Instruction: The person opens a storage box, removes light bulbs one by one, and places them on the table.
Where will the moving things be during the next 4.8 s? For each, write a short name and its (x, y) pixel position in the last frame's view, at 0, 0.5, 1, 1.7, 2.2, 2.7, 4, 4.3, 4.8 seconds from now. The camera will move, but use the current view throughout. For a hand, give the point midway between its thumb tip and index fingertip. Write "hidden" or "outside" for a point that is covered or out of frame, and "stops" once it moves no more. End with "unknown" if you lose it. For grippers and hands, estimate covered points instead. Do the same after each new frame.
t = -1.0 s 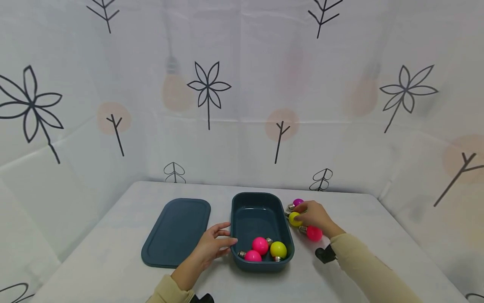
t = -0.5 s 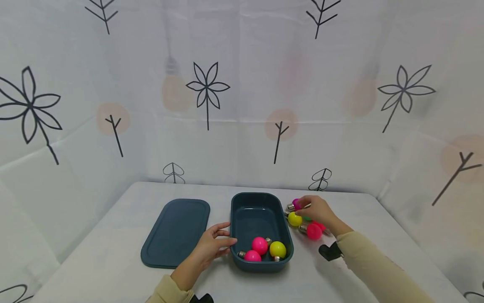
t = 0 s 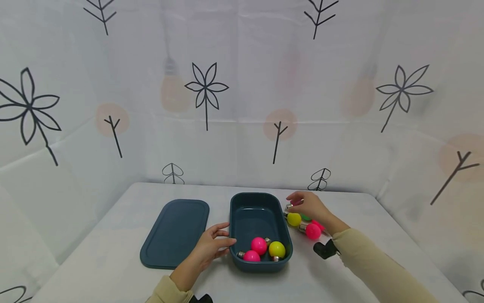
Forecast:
pink light bulb: (259, 246) (259, 246) (259, 246) (259, 246) (259, 246) (258, 243) (266, 220) (277, 220) (296, 220)
right hand: (294, 206) (282, 206) (269, 210) (260, 223) (261, 239) (262, 243) (272, 216) (283, 217) (303, 218)

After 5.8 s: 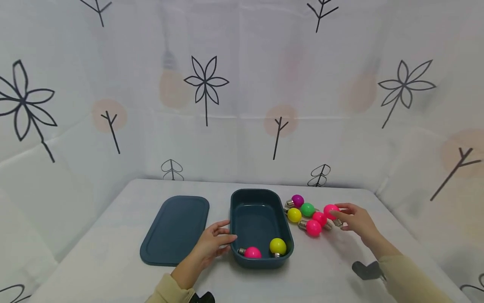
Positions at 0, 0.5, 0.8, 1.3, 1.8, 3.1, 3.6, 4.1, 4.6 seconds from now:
right hand: (341, 209) (342, 210) (342, 213) (343, 214) (346, 210) (308, 209) (292, 206) (279, 206) (265, 211)

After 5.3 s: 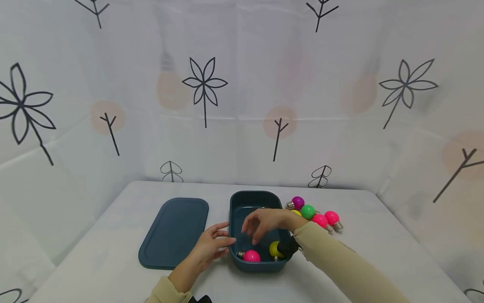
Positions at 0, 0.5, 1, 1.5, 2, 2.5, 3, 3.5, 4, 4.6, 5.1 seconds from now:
pink light bulb: (250, 256) (250, 256) (251, 255) (253, 252) (257, 244) (266, 238) (282, 234) (294, 232) (311, 232) (326, 237) (332, 242)
right hand: (255, 239) (254, 254) (258, 259) (258, 252) (263, 245) (273, 237) (289, 234) (302, 231) (317, 231) (334, 236) (339, 241)

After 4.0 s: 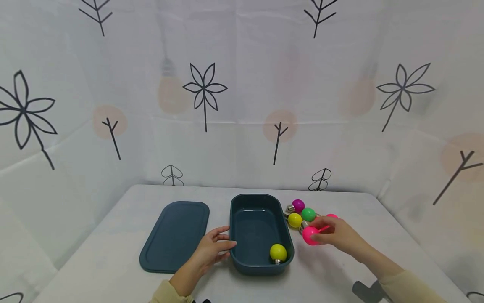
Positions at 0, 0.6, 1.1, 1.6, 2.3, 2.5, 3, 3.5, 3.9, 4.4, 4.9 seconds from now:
pink light bulb: (311, 235) (327, 240) (333, 244) stops
right hand: (317, 234) (334, 238) (340, 243) (338, 244) (341, 238) (344, 236) (341, 228) (329, 223) (318, 222) (305, 219) (291, 219)

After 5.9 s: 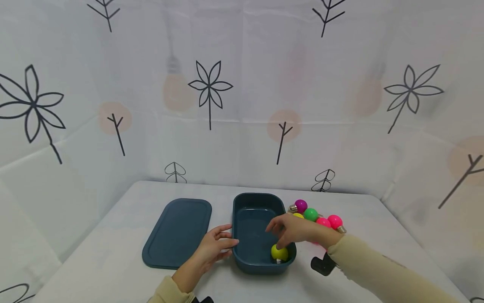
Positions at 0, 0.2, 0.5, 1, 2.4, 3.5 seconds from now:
yellow light bulb: (279, 253) (276, 253) (268, 254) (268, 252) (305, 230) (305, 240)
right hand: (279, 241) (278, 247) (275, 256) (273, 253) (313, 229) (310, 238)

